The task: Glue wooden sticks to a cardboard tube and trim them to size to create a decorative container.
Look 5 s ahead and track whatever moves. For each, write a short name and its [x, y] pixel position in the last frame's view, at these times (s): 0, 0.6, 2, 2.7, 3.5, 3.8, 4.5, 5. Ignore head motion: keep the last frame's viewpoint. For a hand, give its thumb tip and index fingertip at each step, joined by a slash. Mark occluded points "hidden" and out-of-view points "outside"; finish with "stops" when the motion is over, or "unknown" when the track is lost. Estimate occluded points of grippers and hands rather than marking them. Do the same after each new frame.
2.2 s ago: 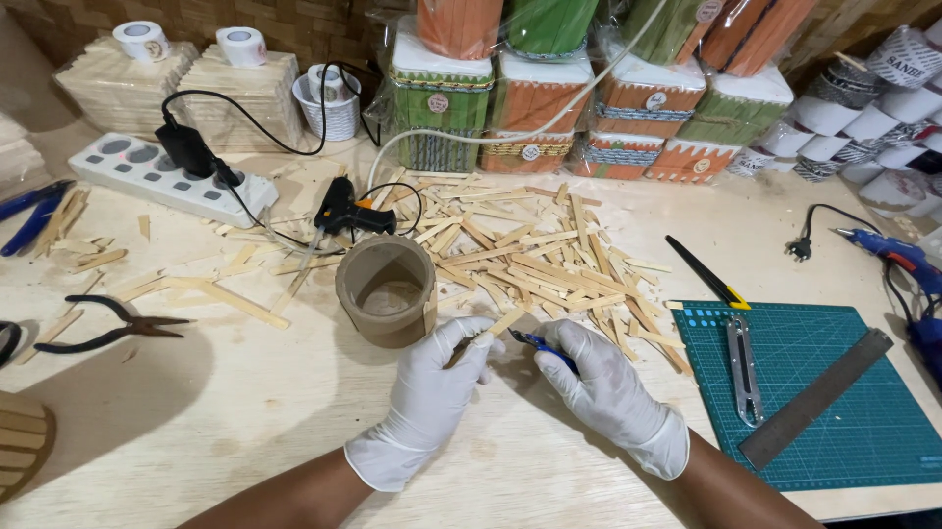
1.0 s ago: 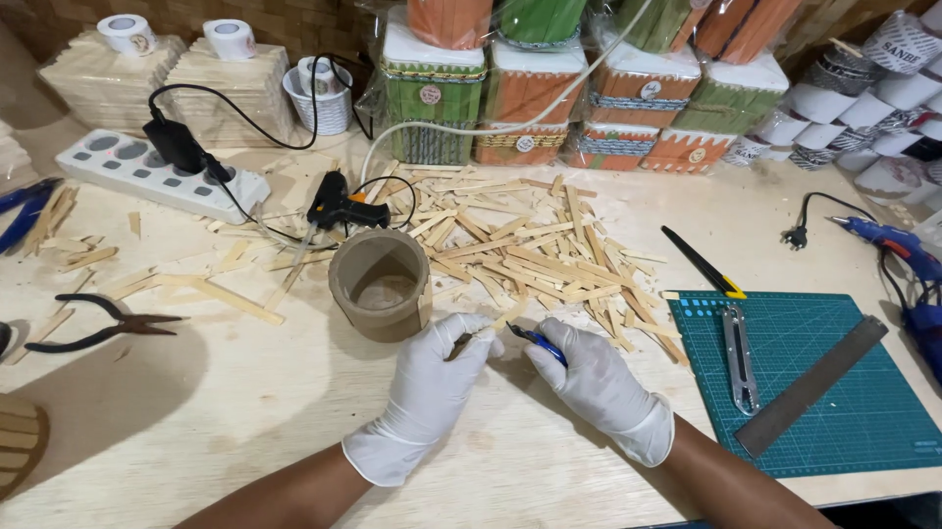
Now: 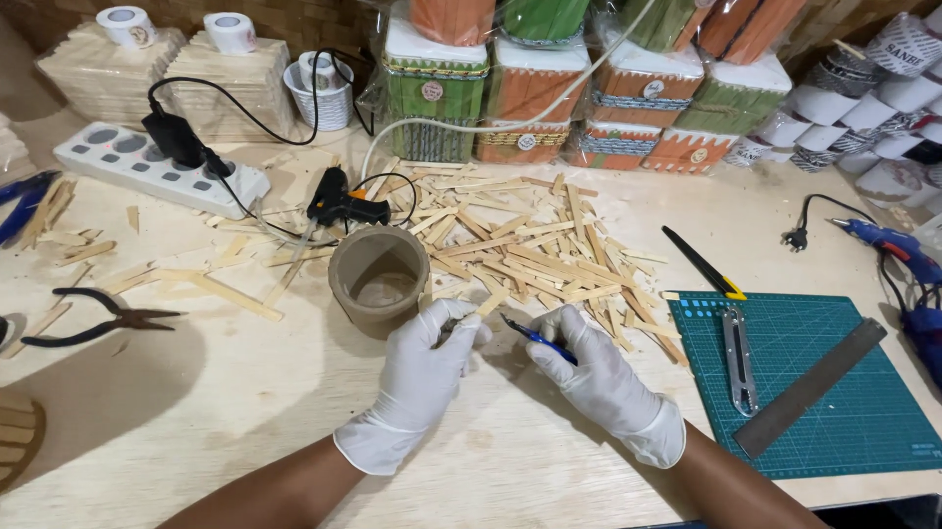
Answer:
flat wooden craft stick: [480, 312] [486, 318] [491, 324] [498, 328] stops
left hand: [477, 322]/[485, 318] [482, 328]/[492, 328] [483, 334]/[493, 340] [491, 338]/[499, 320] [484, 343]/[496, 318] [488, 337]/[499, 320] [497, 340]/[501, 327] [497, 333]/[502, 330]
right hand: [533, 348]/[551, 349] [533, 348]/[552, 350] [529, 353]/[517, 320] [530, 356]/[519, 349] [542, 358]/[520, 333] [539, 358]/[518, 327] [522, 352]/[526, 345] [523, 345]/[532, 354]

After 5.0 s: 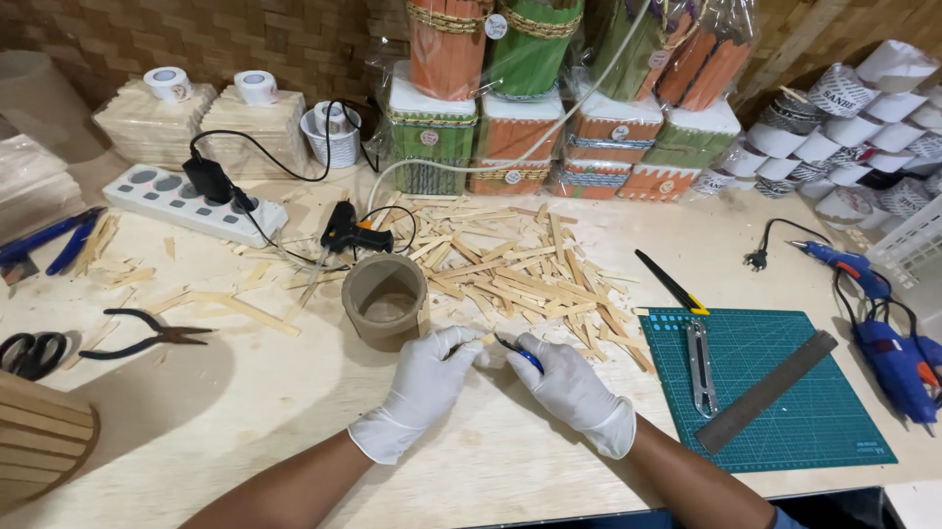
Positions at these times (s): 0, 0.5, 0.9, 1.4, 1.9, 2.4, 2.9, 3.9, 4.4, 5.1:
flat wooden craft stick: [486, 341] [490, 345] [510, 322] [504, 340] [490, 312] [489, 310] [490, 318] [499, 319] [504, 329] [495, 320]
blue-handled flush cutters: [524, 354] [542, 332] [582, 311] [546, 327] [522, 333] [526, 332] [523, 337] [528, 344] [533, 352] [526, 345]
left hand: [484, 344]/[489, 341] [482, 349]/[491, 345] [494, 336]/[481, 308] [502, 318]/[511, 324] [490, 325]/[495, 332] [486, 319]/[496, 325] [487, 331]/[488, 322] [499, 331]/[498, 350] [505, 339]/[504, 361] [495, 328]/[509, 344]
right hand: [507, 355]/[516, 362] [514, 345]/[518, 332] [543, 322]/[554, 312] [539, 321]/[528, 329] [533, 342]/[533, 346] [532, 342]/[517, 321] [526, 347]/[524, 338] [516, 346]/[519, 354] [517, 350]/[532, 363] [518, 351]/[518, 341]

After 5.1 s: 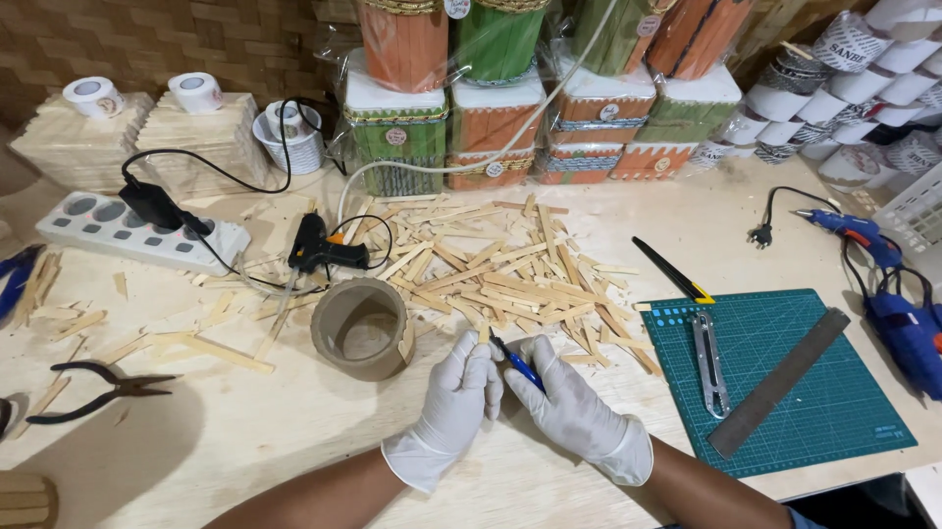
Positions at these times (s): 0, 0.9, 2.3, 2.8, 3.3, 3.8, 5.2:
left hand: [483, 347]/[500, 363] [493, 350]/[500, 370] [482, 348]/[491, 348] [480, 347]/[487, 349] [481, 349]/[488, 343] [485, 350]/[491, 347] [484, 357]/[492, 351]

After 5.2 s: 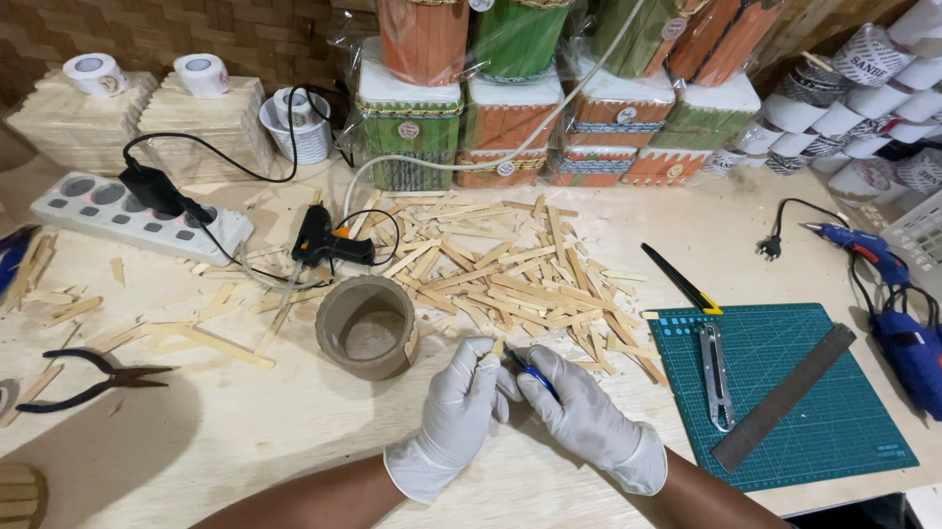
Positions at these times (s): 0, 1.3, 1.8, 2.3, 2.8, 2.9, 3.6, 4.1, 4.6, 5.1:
left hand: [494, 361]/[501, 354] [503, 364]/[506, 357] [494, 356]/[504, 349] [496, 354]/[502, 352] [497, 356]/[501, 354] [496, 356]/[502, 354] [507, 364]/[509, 359] [501, 360]/[509, 364] [503, 366]/[510, 365] [504, 371]/[504, 377]
right hand: [521, 382]/[510, 354] [519, 373]/[534, 382] [518, 373]/[523, 353] [523, 374]/[526, 364] [518, 372]/[524, 374] [516, 373]/[528, 376] [517, 371]/[530, 383] [515, 372]/[529, 387] [523, 378]/[517, 371] [512, 371]/[534, 388]

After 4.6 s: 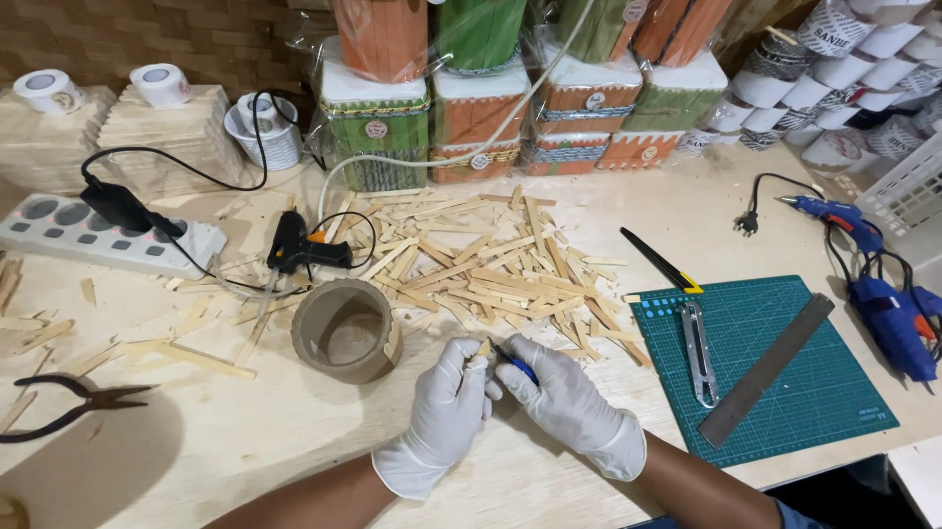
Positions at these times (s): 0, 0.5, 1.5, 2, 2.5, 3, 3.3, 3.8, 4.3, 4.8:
left hand: [482, 359]/[490, 358] [483, 365]/[484, 371] [469, 349]/[478, 352] [468, 345]/[478, 359] [475, 351]/[484, 358] [482, 355]/[486, 355] stops
right hand: [500, 370]/[496, 363] [492, 363]/[516, 379] [507, 364]/[516, 349] [507, 364]/[513, 351] [503, 369]/[513, 362] [500, 367]/[502, 340] [499, 367]/[501, 363] [499, 368]/[481, 348] [497, 367]/[488, 353] [500, 366]/[512, 368]

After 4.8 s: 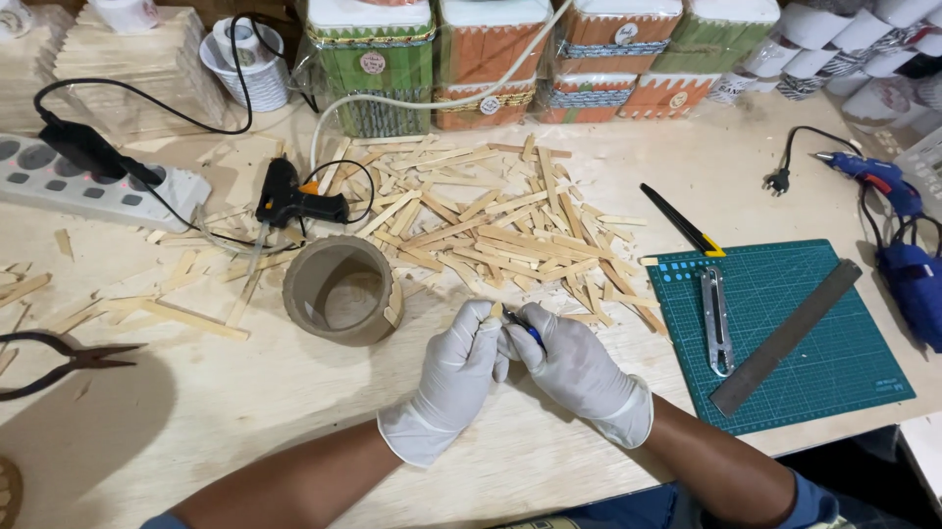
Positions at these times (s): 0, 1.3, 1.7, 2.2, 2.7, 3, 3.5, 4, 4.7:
flat wooden craft stick: [496, 312] [471, 464] outside outside outside outside [36, 509] [138, 231] [124, 237]
black hot glue gun: [294, 198] [294, 198] [294, 198] [294, 198] [294, 198] [294, 198] [286, 205] [256, 87] [284, 104]
left hand: [495, 322]/[502, 318] outside/[483, 434] outside/[446, 520] outside outside outside outside/[32, 499] [151, 268]/[139, 237] [132, 262]/[153, 252]
right hand: [511, 331]/[522, 332] [494, 464]/[494, 470] outside [534, 502]/[522, 482] [307, 438]/[303, 408] [291, 219]/[316, 214] [296, 242]/[294, 204] [238, 161]/[267, 104] [266, 182]/[272, 141]

